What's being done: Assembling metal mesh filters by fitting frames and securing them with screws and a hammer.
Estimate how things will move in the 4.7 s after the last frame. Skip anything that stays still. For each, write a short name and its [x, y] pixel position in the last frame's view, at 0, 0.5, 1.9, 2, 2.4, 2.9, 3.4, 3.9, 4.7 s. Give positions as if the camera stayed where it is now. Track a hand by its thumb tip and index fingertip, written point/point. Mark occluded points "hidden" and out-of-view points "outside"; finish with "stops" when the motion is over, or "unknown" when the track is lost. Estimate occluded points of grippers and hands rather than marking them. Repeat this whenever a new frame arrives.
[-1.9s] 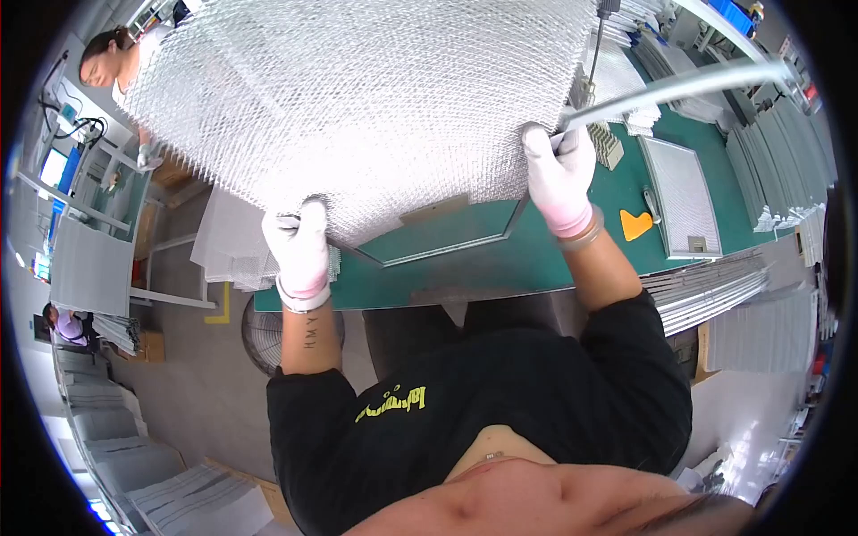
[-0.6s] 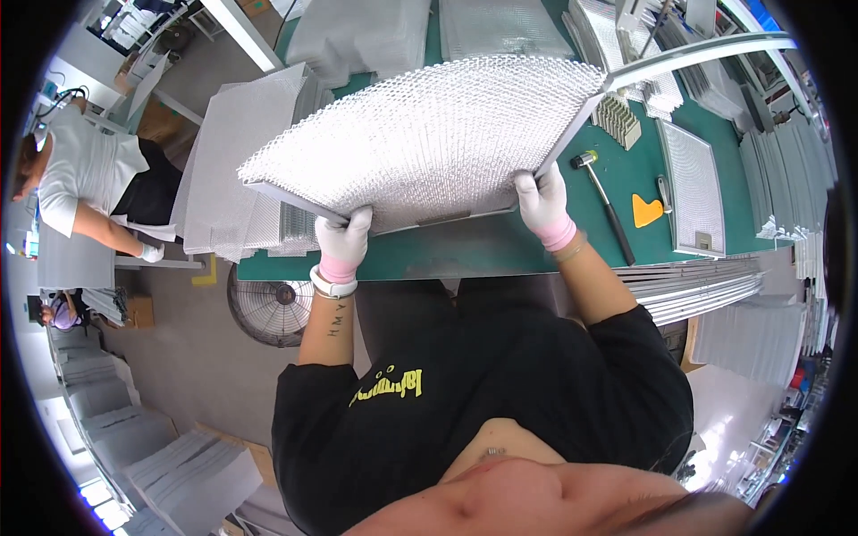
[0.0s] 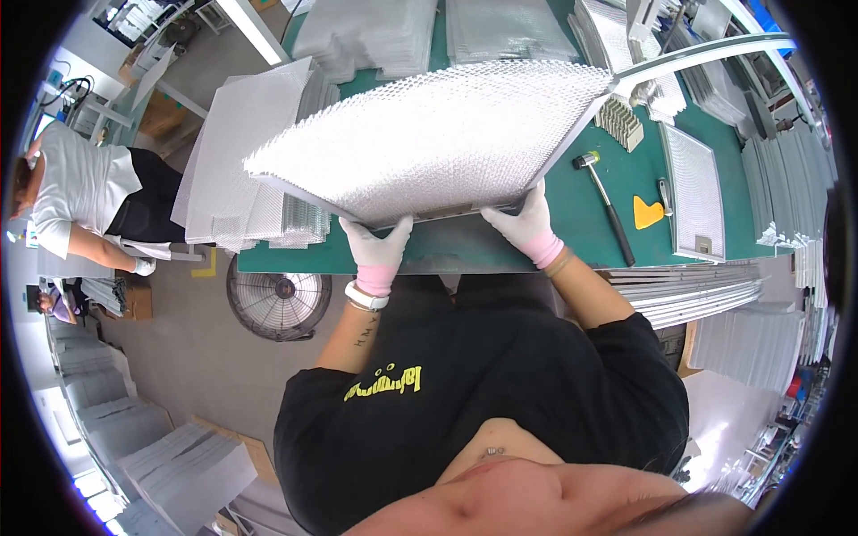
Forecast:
metal mesh filter with aluminium frame: [429, 147] [446, 161] [470, 308] [468, 306] [483, 183] [482, 272] [480, 306] [454, 142] [488, 299]
left hand: [405, 215]/[353, 198] [326, 193]/[324, 157] [495, 233]/[506, 210] [503, 227]/[514, 208] [311, 285]/[354, 227] [395, 319]/[422, 305] [386, 250]/[404, 223] [299, 164]/[286, 148] [419, 303]/[443, 260]
right hand: [484, 206]/[516, 167] [587, 100]/[580, 84] [606, 327]/[608, 312] [608, 326]/[613, 310] [616, 166]/[597, 152] [627, 285]/[622, 286] [600, 323]/[611, 313] [579, 108]/[567, 86] [609, 309]/[609, 303]

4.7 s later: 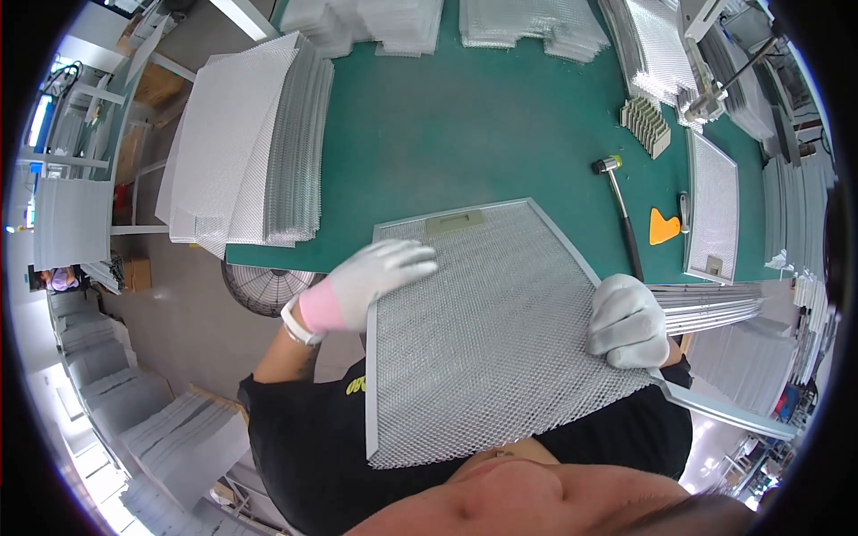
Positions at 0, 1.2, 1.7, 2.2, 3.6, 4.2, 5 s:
metal mesh filter with aluminium frame: [483, 328] [462, 236] [458, 186] [461, 225] [407, 235] [393, 220] [382, 227]
left hand: [410, 316]/[438, 271] [336, 283]/[329, 254] [313, 182]/[298, 164] [315, 209]/[301, 194] [349, 207]/[270, 160] [348, 168]/[233, 159] [283, 171]/[236, 158]
right hand: [609, 362]/[611, 357] [644, 239]/[624, 203] [620, 156]/[684, 71] [662, 202]/[609, 171] [551, 193]/[496, 186] [533, 163]/[429, 135] [506, 163]/[415, 140]

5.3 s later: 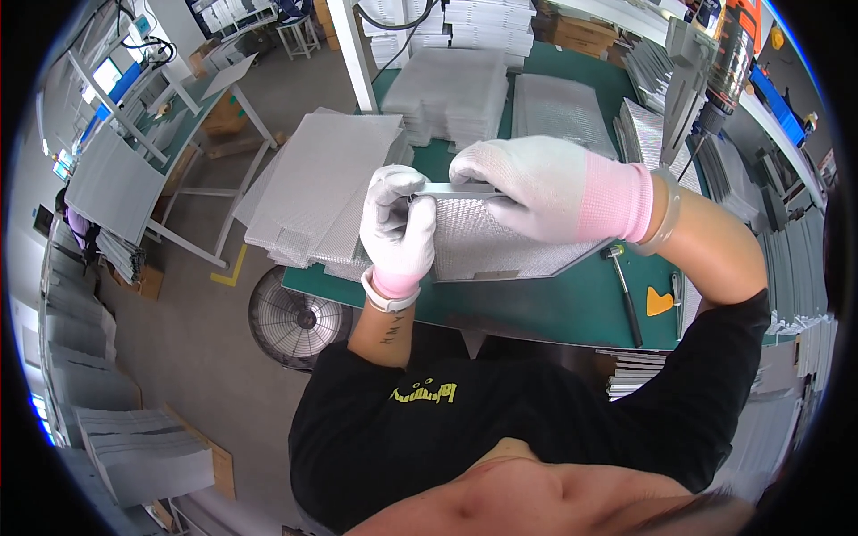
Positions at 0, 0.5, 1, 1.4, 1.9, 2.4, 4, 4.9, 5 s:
metal mesh filter with aluminium frame: [493, 241] [486, 252] [502, 242] [522, 247] [580, 211] [534, 203] [518, 199] [519, 190] [521, 188]
mallet with black handle: [626, 292] [626, 292] [626, 292] [626, 292] [616, 279] [624, 288] [730, 246] [621, 281] [621, 281]
orange and black power screwdriver with grey screw feeder: [729, 60] [729, 60] [729, 60] [729, 60] [729, 60] [729, 60] [729, 60] [720, 127] [718, 135]
left hand: [428, 198]/[413, 181] [436, 203]/[420, 187] [442, 220]/[423, 202] [439, 238]/[418, 224] [563, 155]/[575, 131] [603, 223]/[609, 208] [609, 215]/[611, 193] [613, 214]/[606, 209] [615, 212]/[609, 208]
right hand: [489, 205]/[468, 179] [461, 209]/[472, 190] [569, 221]/[573, 197] [648, 249]/[653, 218] [614, 287]/[624, 272] [623, 300]/[621, 294] [717, 275]/[734, 222] unknown

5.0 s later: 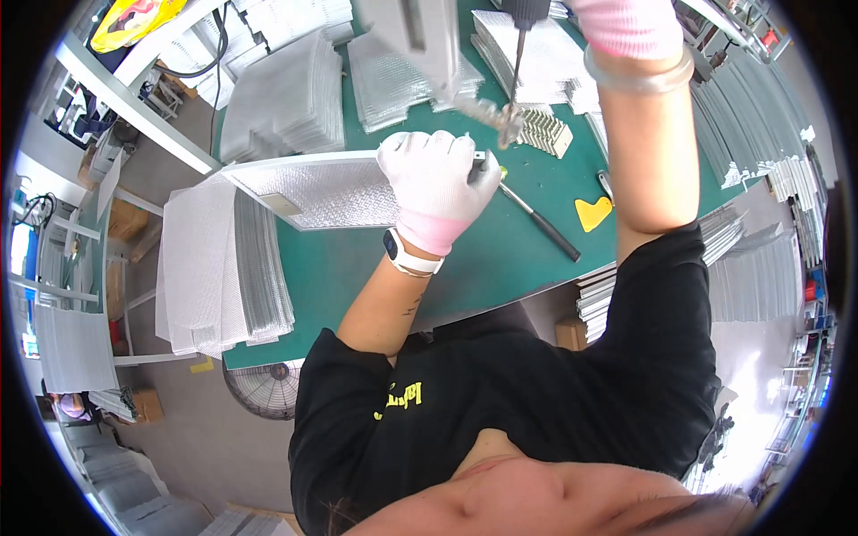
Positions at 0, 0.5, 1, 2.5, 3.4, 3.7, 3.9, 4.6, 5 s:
metal mesh filter with aluminium frame: [355, 190] [350, 189] [282, 258] [422, 273] [514, 332] [517, 332] [517, 332] [521, 331] [525, 331]
orange and black power screwdriver with grey screw feeder: [527, 11] [490, 35] outside [543, 58] [559, 168] [556, 163] [566, 163] [517, 173] [506, 173]
left hand: [481, 157]/[469, 158] [481, 161]/[474, 162] [482, 163]/[479, 158] [362, 216]/[341, 207] [491, 323]/[491, 298] [466, 323]/[486, 301] [463, 324]/[486, 302] [497, 331]/[498, 305] [499, 332]/[501, 308]

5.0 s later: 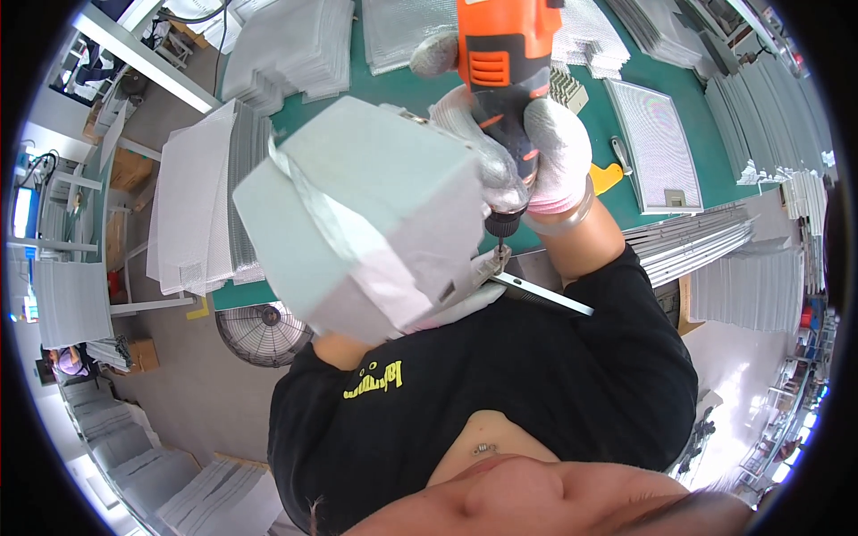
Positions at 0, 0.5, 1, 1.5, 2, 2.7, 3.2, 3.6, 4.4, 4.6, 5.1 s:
metal mesh filter with aluminium frame: [520, 288] [521, 287] [523, 287] [502, 269] [464, 215] [482, 192] [672, 135] [660, 152] stops
orange and black power screwdriver with grey screw feeder: [507, 94] [579, 109] [581, 121] outside outside stops
left hand: [493, 286]/[496, 259] [497, 287]/[507, 256] [495, 287]/[504, 257] [488, 255]/[486, 229] [449, 143]/[438, 125] [531, 102]/[526, 63] [210, 268]/[182, 262] [228, 270]/[199, 260] [236, 253]/[228, 246] [250, 256]/[239, 245] [224, 224]/[202, 205]
right hand: [551, 99]/[415, 64] [616, 147]/[482, 57] [600, 177]/[500, 86] unknown

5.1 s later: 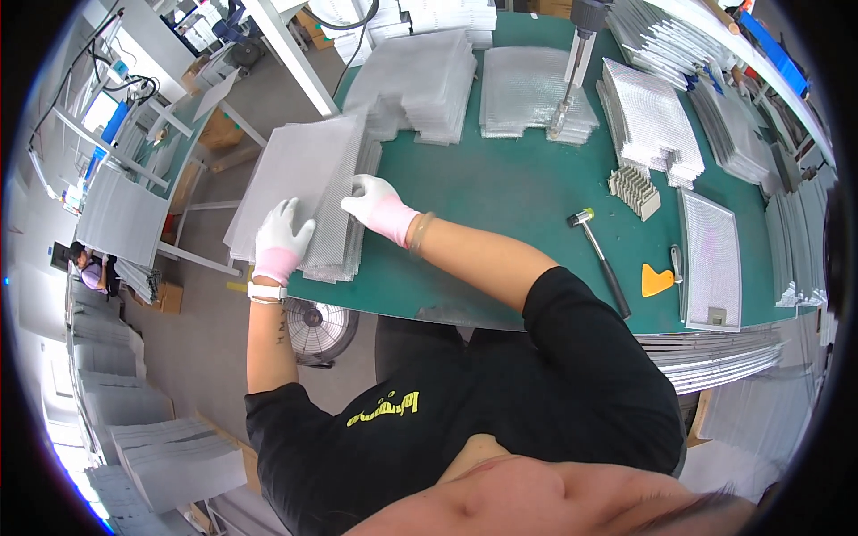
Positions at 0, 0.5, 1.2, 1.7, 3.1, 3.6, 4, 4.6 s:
notched metal mesh sheet: [322, 198] [485, 210] [495, 222] [495, 222] [484, 234] stops
notched metal mesh sheet: [412, 75] [412, 75] [400, 81] [412, 79] [478, 237] stops
left hand: [312, 223]/[296, 199] [303, 213]/[277, 212] [362, 104]/[349, 88] [363, 44]/[361, 48] [450, 294]/[427, 269] [449, 293]/[422, 261] [449, 295]/[422, 264] [451, 296]/[424, 269]
right hand: [341, 202]/[345, 186] [545, 249]/[539, 231] [548, 251]/[543, 229] [553, 253]/[550, 231] [546, 274]/[566, 228] [540, 273]/[555, 231] [537, 272]/[550, 235] [536, 273]/[547, 241]

